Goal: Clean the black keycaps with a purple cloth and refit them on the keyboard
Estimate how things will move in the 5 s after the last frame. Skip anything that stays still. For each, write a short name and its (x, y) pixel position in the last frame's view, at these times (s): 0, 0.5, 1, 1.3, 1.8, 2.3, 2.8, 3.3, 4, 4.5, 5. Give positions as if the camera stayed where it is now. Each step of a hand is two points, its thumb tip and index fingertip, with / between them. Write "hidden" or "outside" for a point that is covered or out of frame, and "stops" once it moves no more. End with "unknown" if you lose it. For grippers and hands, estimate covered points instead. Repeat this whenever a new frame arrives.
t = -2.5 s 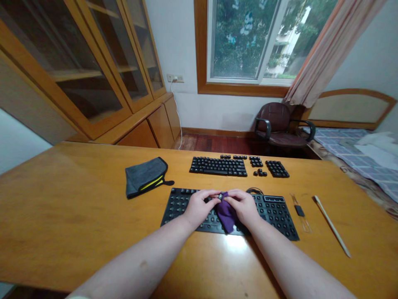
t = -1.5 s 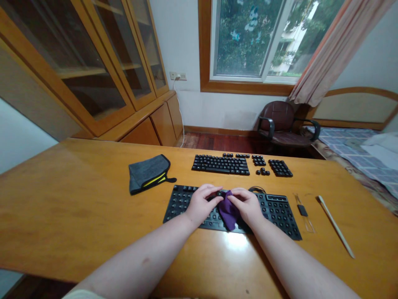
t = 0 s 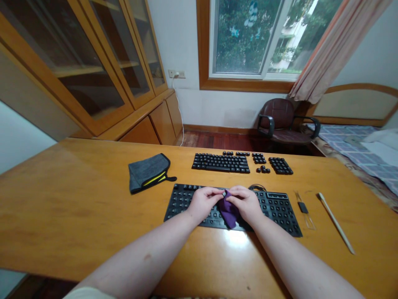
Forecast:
black keycap: (225, 193) (224, 194) (223, 194) (223, 197) (224, 196) (224, 194) (224, 192) (222, 190) (211, 179) (206, 185) hidden
left hand: (223, 196)/(225, 193) (224, 198)/(223, 193) (223, 199)/(223, 192) (221, 200)/(225, 194) (223, 200)/(222, 195) (222, 200)/(225, 197) (220, 194)/(224, 189) (221, 194)/(224, 187) (208, 180)/(211, 174) (205, 185)/(209, 181) (207, 188)/(212, 183)

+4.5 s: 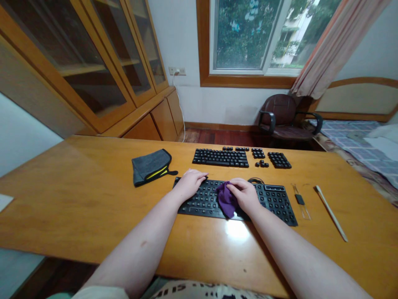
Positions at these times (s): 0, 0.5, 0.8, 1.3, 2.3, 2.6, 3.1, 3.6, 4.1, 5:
black keycap: (206, 177) hidden hidden hidden hidden hidden hidden hidden (195, 179) (195, 179)
black keycap: (224, 148) (224, 148) (224, 148) (224, 148) (224, 148) (224, 148) (221, 147) (219, 147) (217, 146) (223, 182)
left hand: (205, 178)/(209, 175) (207, 181)/(212, 176) (206, 182)/(213, 178) (208, 184)/(211, 180) (211, 180)/(212, 175) (215, 156)/(216, 155) (226, 145)/(225, 145) (226, 147)/(225, 147) (217, 146)/(217, 145) (224, 183)/(224, 180)

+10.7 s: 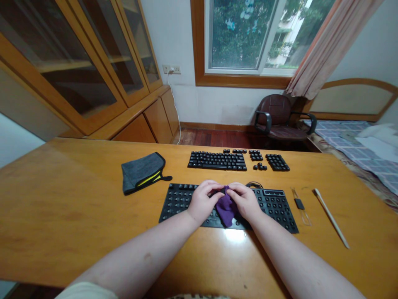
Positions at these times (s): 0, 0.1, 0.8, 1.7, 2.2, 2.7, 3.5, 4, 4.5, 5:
black keycap: (225, 190) (224, 191) (226, 191) (204, 177) hidden hidden hidden hidden hidden hidden
left hand: (222, 194)/(224, 189) (222, 194)/(225, 190) (224, 196)/(227, 190) (209, 183)/(210, 177) (210, 184)/(212, 183) (212, 186)/(212, 185) (212, 191)/(211, 186) (211, 188)/(213, 187) (211, 187)/(211, 187) (215, 190)/(216, 186)
right hand: (227, 191)/(225, 192) (226, 193)/(226, 193) (231, 190)/(228, 191) (237, 186)/(234, 188) (236, 186)/(233, 188) (235, 186)/(233, 188) (235, 187)/(232, 188) (235, 187)/(232, 188) (234, 187)/(232, 189) (231, 189)/(229, 191)

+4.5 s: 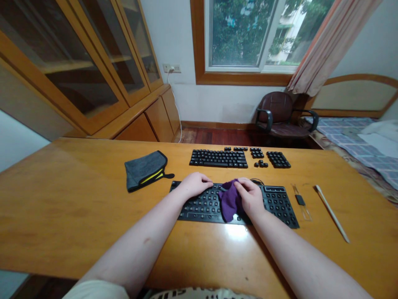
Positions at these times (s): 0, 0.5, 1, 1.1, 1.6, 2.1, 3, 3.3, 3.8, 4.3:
purple cloth: (230, 200) (230, 200) (238, 194) (237, 195) stops
black keycap: (226, 149) (226, 149) (226, 149) (226, 149) (226, 149) (227, 147) (230, 179) stops
left hand: (213, 184)/(213, 184) (217, 186)/(217, 183) (215, 184)/(215, 182) (218, 176)/(217, 175) (225, 146)/(224, 146) (226, 147)/(225, 147) (231, 184)/(228, 178) (230, 183)/(228, 178) (231, 183)/(230, 179) (231, 183)/(231, 179)
right hand: (235, 183)/(233, 185) (232, 185)/(230, 187) (240, 177)/(237, 178) (237, 180)/(234, 180) (236, 181)/(233, 183) (237, 181)/(235, 183) (237, 180)/(238, 179) (236, 183)/(235, 182) stops

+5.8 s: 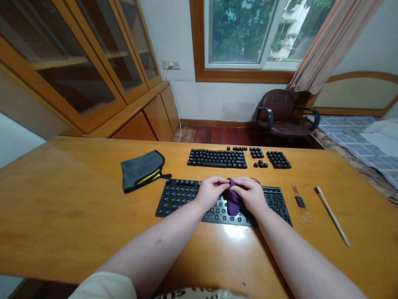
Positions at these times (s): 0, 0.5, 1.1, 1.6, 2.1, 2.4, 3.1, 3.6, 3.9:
right hand: (231, 188)/(230, 183) (235, 183)/(234, 183) (235, 183)/(233, 182) (236, 181)/(233, 180) (238, 182)/(232, 182) (233, 186)/(231, 180) (232, 187)/(231, 182) (237, 184)/(235, 183) (236, 183)/(233, 182)

